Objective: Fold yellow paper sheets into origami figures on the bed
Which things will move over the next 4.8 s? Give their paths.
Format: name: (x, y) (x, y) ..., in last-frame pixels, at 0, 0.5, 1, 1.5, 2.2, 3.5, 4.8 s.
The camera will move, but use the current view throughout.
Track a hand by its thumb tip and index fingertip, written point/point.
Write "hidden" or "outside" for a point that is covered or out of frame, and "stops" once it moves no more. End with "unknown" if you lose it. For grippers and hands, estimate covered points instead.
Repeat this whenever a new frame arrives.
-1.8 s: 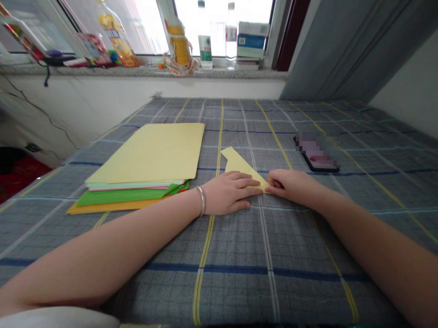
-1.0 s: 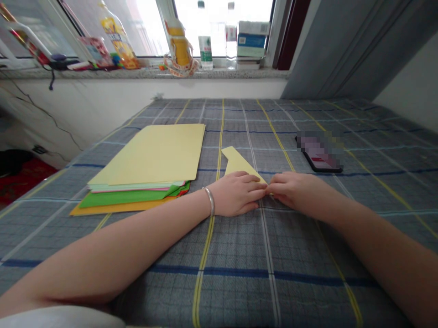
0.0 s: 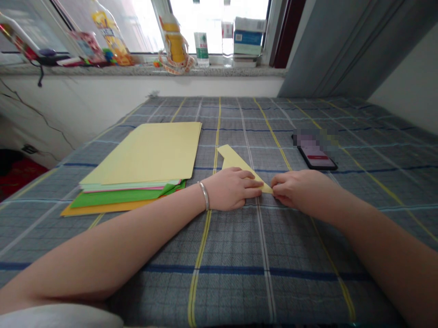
folded yellow origami paper: (237, 163) (239, 164) (238, 164) (245, 173) (244, 176) (250, 181) (234, 168)
left hand: (248, 201)/(260, 196) (244, 197)/(256, 194) (243, 190)/(248, 190) (238, 177)/(243, 170) (249, 180)/(255, 173) (254, 196)/(261, 179) (242, 185)/(253, 170)
right hand: (279, 194)/(282, 201) (281, 191)/(285, 196) (261, 189)/(272, 186) (258, 187)/(268, 186) (272, 170)/(273, 173) (265, 171)/(255, 166) (260, 179)/(253, 177)

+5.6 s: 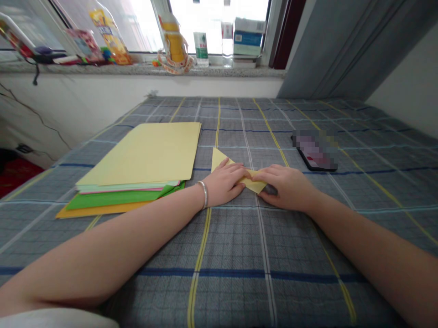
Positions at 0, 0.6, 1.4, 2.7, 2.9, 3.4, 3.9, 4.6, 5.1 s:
left hand: (243, 185)/(249, 180) (243, 180)/(247, 180) (243, 182)/(250, 180) (246, 189)/(252, 187) (244, 189)/(249, 187) (243, 189)/(245, 189) (246, 190)/(252, 191) (239, 189)/(239, 189) (242, 184)/(247, 174)
right hand: (261, 192)/(252, 181) (254, 180)/(259, 183) (255, 178)/(258, 169) (264, 185)/(257, 178) (268, 185)/(258, 176) (261, 180)/(261, 180) (259, 184)/(262, 180) (267, 179)/(260, 179) (256, 186)/(263, 187)

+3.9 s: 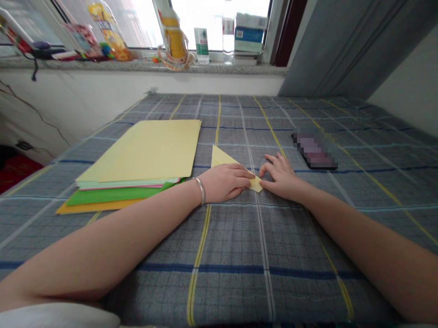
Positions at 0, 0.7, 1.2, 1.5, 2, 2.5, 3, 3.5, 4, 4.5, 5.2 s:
folded yellow origami paper: (233, 163) (236, 165) (234, 162) (233, 160) (239, 157) (252, 162) (259, 163) stops
left hand: (245, 188)/(251, 189) (239, 186)/(238, 187) (242, 181)/(247, 172) (240, 177)/(250, 161) (245, 169)/(245, 165) (248, 177)/(252, 172) (245, 190)/(253, 173) (249, 192)/(254, 174) (244, 195)/(255, 177) (247, 194)/(254, 194) (228, 193)/(241, 201)
right hand: (259, 182)/(262, 178) (267, 177)/(260, 177) (256, 184)/(263, 185) (259, 182)/(266, 183) (258, 180)/(259, 180) (257, 184)/(254, 187) (251, 190)/(254, 192) (249, 187)/(255, 189) (255, 185)/(257, 187) stops

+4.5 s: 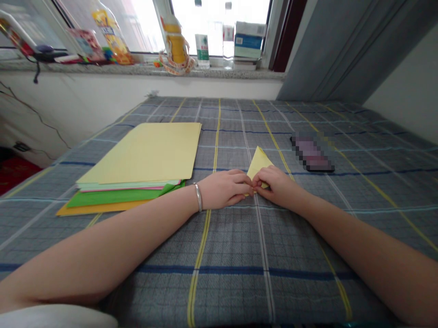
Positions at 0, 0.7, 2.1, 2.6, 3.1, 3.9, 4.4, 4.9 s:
folded yellow origami paper: (259, 165) (259, 166) (258, 172) (257, 174) (257, 174) (259, 172) (261, 166) (262, 161)
left hand: (246, 196)/(254, 196) (228, 195)/(241, 203) (232, 195)/(247, 201) (232, 193)/(240, 203) (234, 192)/(237, 204) (248, 195)/(248, 172) (248, 192)/(254, 168) (249, 195)/(267, 183)
right hand: (255, 187)/(256, 189) (255, 187)/(254, 189) (252, 190)/(249, 177) (258, 189)/(253, 176) (261, 189)/(256, 172) (267, 173)/(267, 155) (271, 169)/(274, 146) (264, 171)/(269, 142)

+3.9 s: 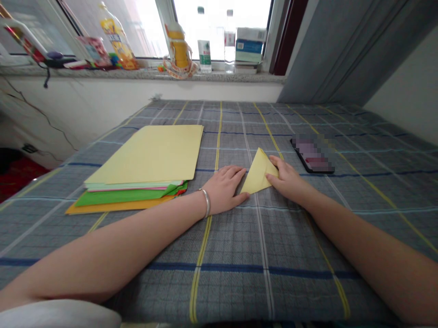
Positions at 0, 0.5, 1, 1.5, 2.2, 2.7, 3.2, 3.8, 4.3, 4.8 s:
folded yellow origami paper: (259, 173) (262, 168) (263, 162) (260, 171) (253, 170) (251, 168) (251, 172) (251, 174) (251, 172) (249, 175)
left hand: (248, 195)/(248, 173) (248, 193)/(254, 169) (249, 196)/(267, 184) (247, 191)/(262, 182) (238, 174)/(245, 158) (237, 169)/(245, 160) (229, 165)/(239, 155) (227, 168)/(237, 158) (232, 168)/(238, 159) (227, 171)/(235, 160)
right hand: (268, 174)/(268, 157) (271, 171)/(275, 148) (265, 173)/(269, 144) (266, 178)/(263, 151) (261, 176)/(257, 154) (266, 170)/(268, 166) (272, 172)/(278, 174) (275, 172)/(279, 173) (271, 167)/(272, 168) (272, 171)/(272, 172)

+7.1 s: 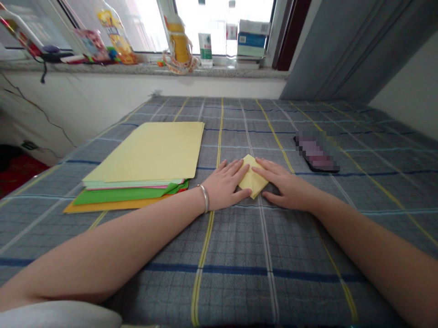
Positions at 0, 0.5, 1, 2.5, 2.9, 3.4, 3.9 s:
left hand: (251, 191)/(249, 166) (235, 172)/(240, 156) (231, 170)/(237, 161) (253, 178)/(253, 162) (250, 171)/(254, 158) (252, 172)/(248, 158) (244, 177)/(240, 163)
right hand: (263, 193)/(251, 167) (273, 171)/(268, 168) (273, 180)/(269, 182) (254, 189)/(251, 167) (254, 188)/(251, 167) (256, 184)/(253, 165) (263, 190)/(261, 169)

